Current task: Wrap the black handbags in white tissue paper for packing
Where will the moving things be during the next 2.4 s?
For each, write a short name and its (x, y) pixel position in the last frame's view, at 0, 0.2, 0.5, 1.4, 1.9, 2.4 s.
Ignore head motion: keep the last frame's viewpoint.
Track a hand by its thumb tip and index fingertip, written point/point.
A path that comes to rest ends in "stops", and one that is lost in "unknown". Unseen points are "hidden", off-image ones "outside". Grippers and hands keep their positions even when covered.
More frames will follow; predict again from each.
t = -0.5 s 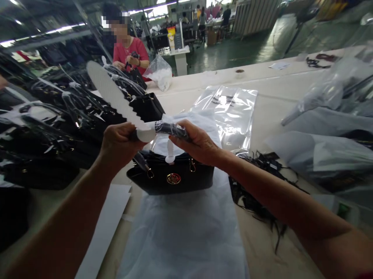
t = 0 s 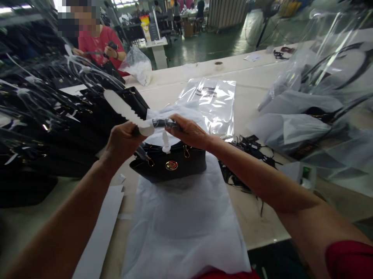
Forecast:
black handbag with gold emblem: (170, 161) (170, 164) (169, 162) (167, 155) (165, 156) (170, 159)
white tissue paper sheet: hidden hidden hidden (168, 177) (170, 169) (178, 171)
right hand: (167, 129)/(165, 123) (208, 175)/(196, 165) (231, 259)/(217, 257) (190, 154)/(194, 124) (162, 145)/(155, 139) (167, 148)/(155, 143)

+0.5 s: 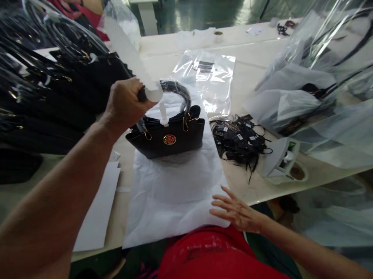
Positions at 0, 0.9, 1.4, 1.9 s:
white tissue paper sheet: hidden (168, 145) (167, 141) (176, 144)
right hand: (224, 213)/(212, 213) (193, 112)/(198, 78) (162, 108)/(153, 101) (167, 112)/(154, 105)

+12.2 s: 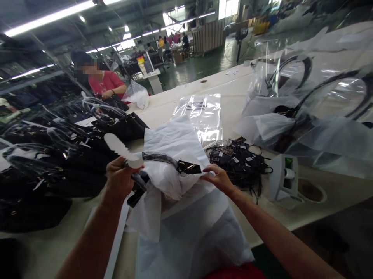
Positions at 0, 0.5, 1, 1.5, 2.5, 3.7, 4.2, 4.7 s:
black handbag with gold emblem: (163, 182) (175, 206) (158, 203) (155, 203) (160, 194) hidden (126, 216) (136, 205)
white tissue paper sheet: (164, 186) (173, 195) (158, 200) (154, 201) (158, 193) hidden (128, 217) (137, 206)

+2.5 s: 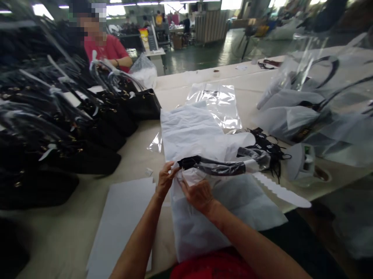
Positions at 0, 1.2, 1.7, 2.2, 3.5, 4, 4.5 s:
black handbag with gold emblem: (210, 167) hidden (219, 175) (200, 173) (142, 177) (135, 184) (110, 194)
white tissue paper sheet: (207, 167) hidden (221, 176) (202, 174) (139, 183) (132, 191) (107, 202)
left hand: (177, 166)/(175, 163) (182, 179)/(172, 165) (234, 148)/(227, 147) (214, 131)/(203, 133) unknown

